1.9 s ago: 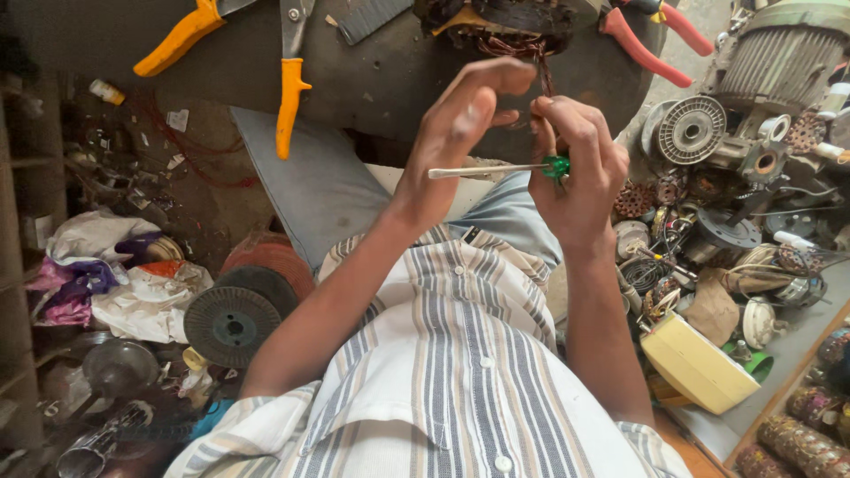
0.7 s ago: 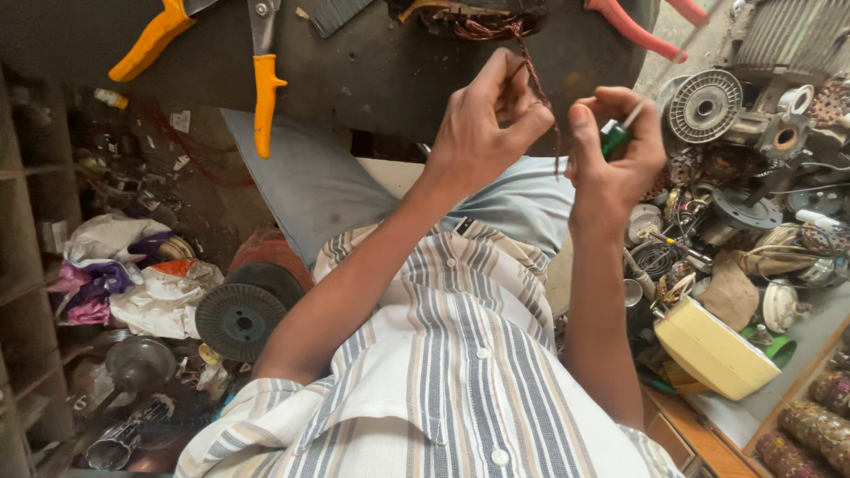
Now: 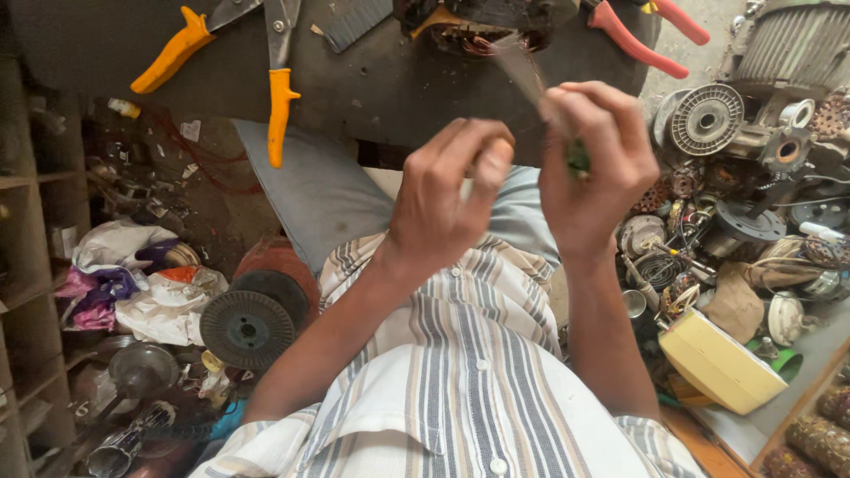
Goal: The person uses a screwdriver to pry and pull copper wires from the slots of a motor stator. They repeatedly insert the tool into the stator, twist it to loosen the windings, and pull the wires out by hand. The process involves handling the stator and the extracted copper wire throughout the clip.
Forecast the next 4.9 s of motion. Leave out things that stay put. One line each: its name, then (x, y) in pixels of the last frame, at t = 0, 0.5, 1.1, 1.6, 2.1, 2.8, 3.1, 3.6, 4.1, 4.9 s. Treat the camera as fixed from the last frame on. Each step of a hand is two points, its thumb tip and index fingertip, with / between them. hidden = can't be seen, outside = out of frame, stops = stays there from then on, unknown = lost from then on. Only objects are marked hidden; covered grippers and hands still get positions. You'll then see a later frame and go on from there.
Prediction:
green-handled screwdriver: (545, 106) (595, 115) (599, 174) (548, 152) (597, 118) (605, 184) (559, 172) (630, 166) (571, 164) (617, 132)
twisted copper wire bundle: (534, 73) (547, 102) (529, 108) (548, 102) (549, 103) (546, 98) (546, 97) (544, 103) (539, 100) (555, 110)
left hand: (505, 149)/(506, 137) (546, 119)/(565, 97) (521, 129)/(515, 126) (515, 160)/(518, 142) (549, 131)/(569, 103) (557, 120)/(559, 108) (559, 118)/(567, 113) (557, 118)/(562, 110) (551, 122)/(560, 113) (558, 141)/(561, 123)
right hand: (544, 108)/(558, 93) (580, 109)/(566, 114) (555, 157)/(565, 145) (547, 145)/(554, 124) (581, 120)/(567, 120) (572, 156)/(586, 142) (549, 158)/(560, 138) (570, 158)/(563, 164) (568, 145)/(575, 133) (575, 147)/(573, 138)

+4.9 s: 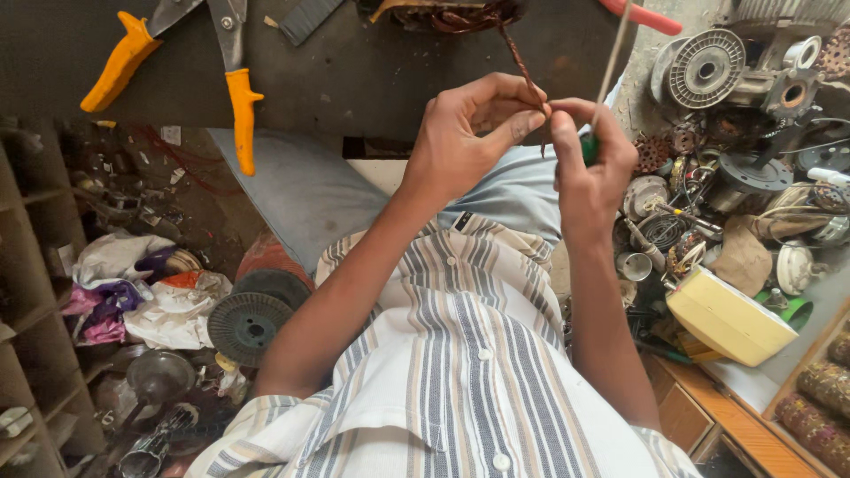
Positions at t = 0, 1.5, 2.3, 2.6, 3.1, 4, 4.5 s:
green-handled screwdriver: (599, 104) (568, 156) (576, 128) (530, 124) (539, 132) (623, 111) (530, 129)
twisted copper wire bundle: (531, 85) (499, 125) (529, 63) (536, 42) (538, 55) (521, 83) (526, 56)
left hand: (535, 120)/(537, 100) (511, 172)/(519, 151) (534, 112)/(540, 102) (538, 103)/(530, 86) (533, 132)/(539, 91) (532, 124)/(540, 101) (449, 80)/(458, 57)
right hand: (555, 124)/(552, 114) (537, 170)/(520, 160) (545, 146)/(559, 124) (527, 135)/(559, 103) (547, 132)/(567, 102) (577, 137)/(599, 111) (544, 167)/(545, 127)

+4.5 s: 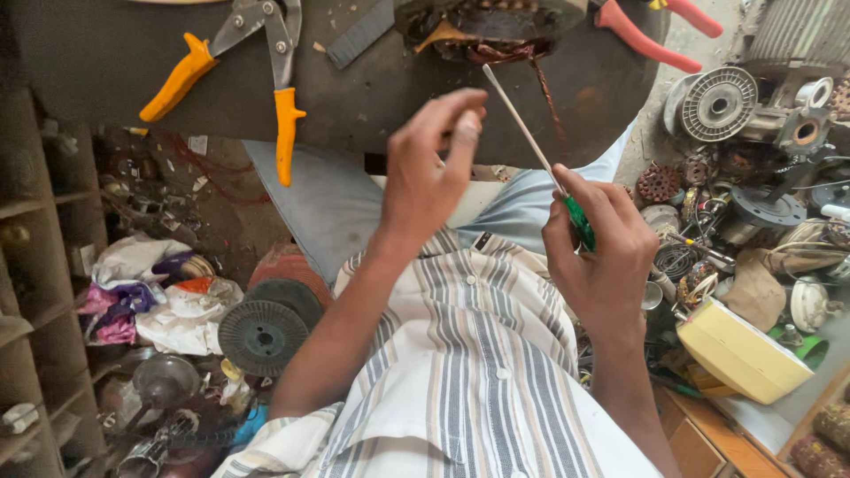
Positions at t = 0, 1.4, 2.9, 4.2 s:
green-handled screwdriver: (547, 166) (544, 112) (550, 128) (595, 173)
left hand: (473, 115)/(483, 94) (463, 98)/(454, 47) (468, 99)/(458, 48) (477, 40)/(464, 79)
right hand: (558, 202)/(561, 166) (568, 156)/(565, 126) (565, 143)/(563, 130) (619, 200)/(616, 193)

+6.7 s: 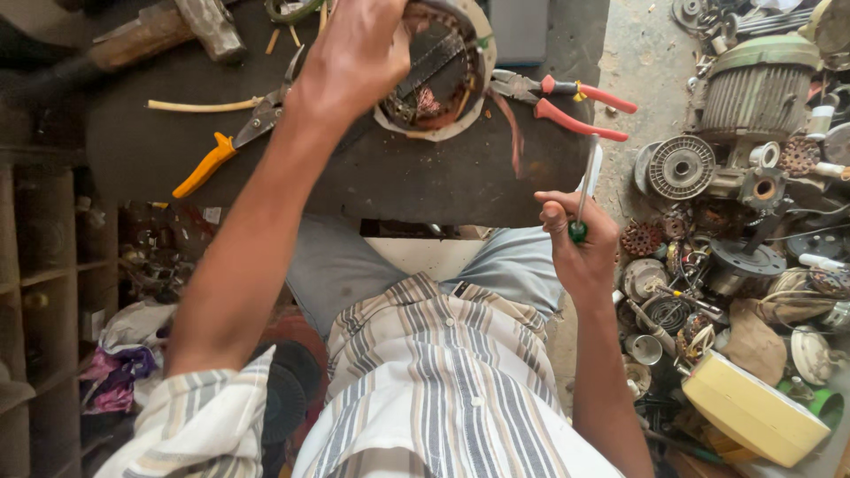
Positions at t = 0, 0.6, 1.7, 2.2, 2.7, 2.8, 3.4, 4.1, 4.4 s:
green-handled screwdriver: (583, 197) (573, 204) (548, 187) (542, 190) (458, 181) (441, 172) (506, 178) (534, 167) (540, 173)
round motor stator: hidden (420, 124) hidden (435, 127) (435, 128) (440, 124) (467, 123) (465, 133) (465, 133)
twisted copper wire bundle: hidden (486, 179) hidden (467, 183) (468, 165) (467, 164) (459, 160) (469, 171) (482, 194)
right hand: (543, 204)/(542, 194) (524, 203)/(532, 182) (510, 200)/(516, 192) (505, 203)/(513, 189) (444, 193)/(444, 165) (428, 189)/(429, 162) (455, 182)/(455, 174) (500, 170)/(505, 162) (500, 176)/(503, 167)

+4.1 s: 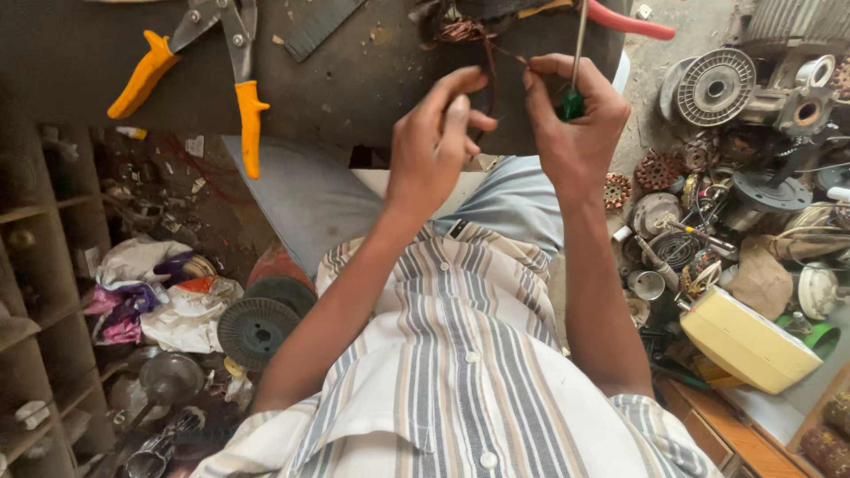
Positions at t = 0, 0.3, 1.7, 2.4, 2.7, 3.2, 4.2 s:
green-handled screwdriver: (575, 69) (582, 78) hidden (579, 97) (593, 42) (573, 53) (552, 71)
round motor stator: (485, 11) (485, 11) outside outside stops
twisted copper wire bundle: (493, 77) (507, 106) (512, 93) (505, 43) (513, 51) (520, 77) (520, 75)
left hand: (459, 92)/(476, 65) (498, 74)/(511, 63) (508, 34)/(520, 40) (498, 50)/(510, 48) (505, 63)/(518, 50) (511, 62)/(516, 46) (480, 83)/(488, 83)
right hand: (532, 74)/(539, 64) (531, 83)/(536, 71) outside (530, 45)/(551, 31) (527, 79)/(535, 60) (518, 79)/(517, 70) (524, 58)/(538, 53)

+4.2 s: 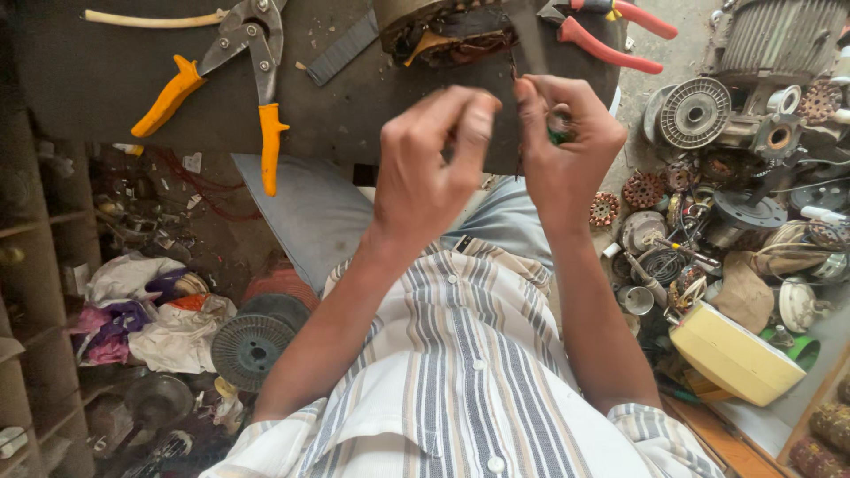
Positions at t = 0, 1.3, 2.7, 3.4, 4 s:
green-handled screwdriver: (547, 96) (503, 174) (542, 173) (512, 179) (583, 127)
twisted copper wire bundle: (517, 100) (519, 76) (533, 85) (525, 92) (533, 93)
left hand: (481, 109)/(487, 108) (524, 90)/(520, 103) (536, 119)/(523, 113) (523, 157)/(522, 144) (536, 122)/(540, 105)
right hand: (521, 83)/(533, 79) (512, 137)/(512, 121) (539, 143)/(558, 124) (526, 140)/(534, 118) (556, 129)/(545, 128)

